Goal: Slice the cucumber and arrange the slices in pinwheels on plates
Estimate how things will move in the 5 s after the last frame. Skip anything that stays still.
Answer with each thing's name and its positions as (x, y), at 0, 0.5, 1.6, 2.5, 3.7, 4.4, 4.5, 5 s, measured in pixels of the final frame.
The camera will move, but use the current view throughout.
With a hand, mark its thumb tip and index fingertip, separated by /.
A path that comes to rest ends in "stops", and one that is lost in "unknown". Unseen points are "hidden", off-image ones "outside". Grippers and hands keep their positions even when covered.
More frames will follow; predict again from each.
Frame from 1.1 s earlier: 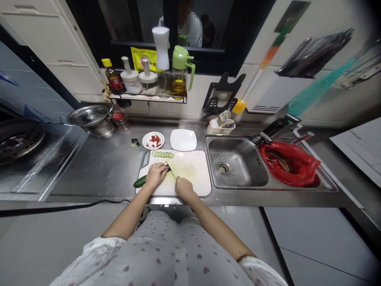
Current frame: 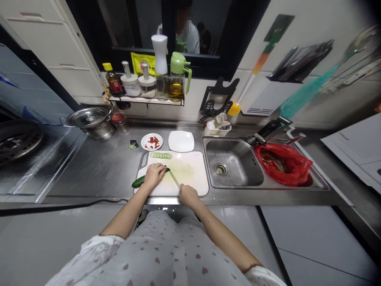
kitchen knife: (175, 180) (181, 180) (190, 177) (192, 174) stops
long green cucumber: (146, 178) (147, 178) (149, 177) (149, 177) (132, 165) stops
round cucumber slice: hidden (176, 171) (170, 161) (172, 156) stops
left hand: (165, 169)/(167, 169) (165, 168)/(167, 166) (168, 161)/(169, 160) (168, 155)/(169, 154) (139, 163)/(134, 158) (140, 160)/(133, 157) (140, 160)/(132, 156) (165, 159)/(164, 156)
right hand: (183, 191)/(181, 190) (187, 191)/(188, 186) (196, 189)/(195, 189) (196, 183)/(197, 184) (196, 184)/(196, 179) (197, 185)/(197, 180) (196, 185)/(196, 180) (197, 186)/(196, 183)

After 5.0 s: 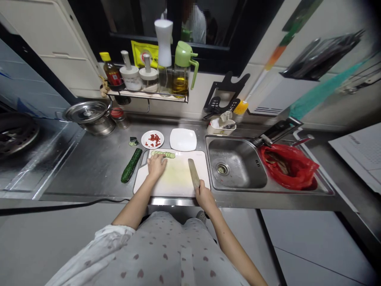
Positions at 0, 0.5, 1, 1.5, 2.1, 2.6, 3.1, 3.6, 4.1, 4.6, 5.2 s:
kitchen knife: (194, 175) (195, 175) (194, 175) (177, 179) (173, 179) (172, 179) (170, 176) stops
round cucumber slice: (173, 156) (173, 156) (167, 166) (160, 167) stops
left hand: (166, 159)/(165, 155) (171, 156)/(172, 154) (165, 165)/(165, 163) (158, 165)/(158, 164) stops
right hand: (198, 187)/(198, 184) (198, 188)/(198, 184) (199, 188)/(198, 184) (186, 192)/(184, 188) (183, 192)/(180, 188) (183, 192)/(180, 187) (181, 187)/(177, 184) (180, 186)/(176, 182) (181, 180)/(176, 178) (184, 187)/(178, 183) (180, 186)/(175, 181)

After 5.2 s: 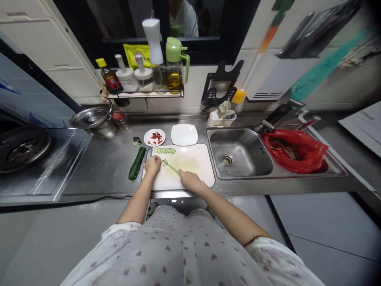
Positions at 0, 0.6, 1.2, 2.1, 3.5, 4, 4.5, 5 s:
kitchen knife: (174, 170) (185, 175) (195, 172) (196, 172) (182, 175) (181, 174) (180, 172) (179, 171)
round cucumber slice: (164, 163) (166, 162) (159, 157) hidden (158, 158) stops
round cucumber slice: (173, 151) (173, 151) (173, 151) (174, 151) (168, 166) stops
left hand: (161, 161)/(160, 160) (164, 162)/(163, 162) (157, 157)/(156, 157) (172, 152)/(172, 149) (164, 164)/(164, 163) stops
right hand: (184, 178)/(180, 175) (196, 185)/(194, 184) (203, 182)/(202, 181) (204, 182)/(202, 181) (194, 184)/(191, 183) (194, 184)/(191, 182) (192, 182)/(188, 180) (191, 179)/(186, 177)

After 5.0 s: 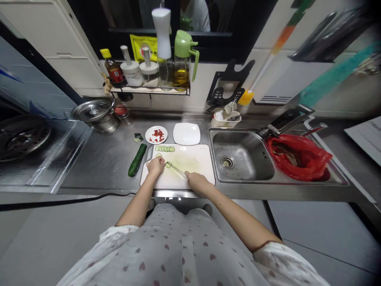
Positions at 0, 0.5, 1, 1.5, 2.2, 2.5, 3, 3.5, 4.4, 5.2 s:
kitchen knife: (179, 171) (180, 171) (180, 172) (180, 173) (192, 170) (194, 170) (193, 170) (193, 169) (193, 169) (184, 172)
round cucumber slice: (168, 164) (168, 164) (168, 164) (168, 164) (170, 165) (167, 163) (159, 159) hidden hidden hidden
round cucumber slice: (172, 149) (172, 149) (172, 149) (172, 149) (172, 149) (172, 149) (172, 149) (172, 149) (171, 159) (170, 162)
left hand: (165, 163)/(164, 162) (165, 163)/(164, 162) (165, 163)/(164, 162) (165, 163)/(164, 162) (166, 165)/(167, 165) (164, 162)/(164, 161) (155, 158)/(157, 157) (166, 154)/(167, 152) (169, 156)/(172, 156) (171, 164)/(170, 160)
right hand: (191, 180)/(187, 178) (192, 179)/(187, 177) (191, 181)/(187, 178) (191, 183)/(187, 179) (199, 181)/(198, 180) (200, 180)/(198, 180) (199, 179)/(198, 180) (199, 180)/(198, 180) (200, 180)/(198, 180) (195, 184)/(193, 183)

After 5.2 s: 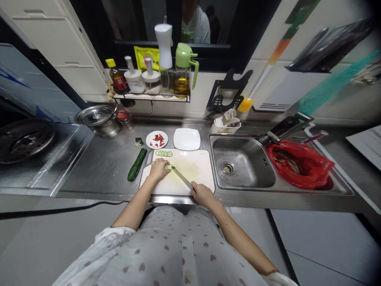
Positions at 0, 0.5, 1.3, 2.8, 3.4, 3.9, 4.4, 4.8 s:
kitchen knife: (183, 178) (182, 178) (181, 178) (180, 176) (183, 176) (194, 172) stops
round cucumber slice: (169, 167) (169, 167) (169, 167) (169, 167) (169, 168) (170, 168) (161, 168) (158, 166)
left hand: (170, 169)/(170, 165) (170, 169)/(169, 165) (170, 169)/(169, 166) (170, 169)/(167, 167) (170, 169)/(167, 167) (169, 169)/(169, 166) (160, 167)/(159, 167) (156, 165)/(155, 162)
right hand: (194, 190)/(192, 189) (193, 191)/(190, 189) (192, 190)/(188, 187) (191, 186)/(187, 183) (196, 184)/(192, 182) (200, 182)/(200, 183) (200, 181)/(199, 180) (200, 182)/(199, 180)

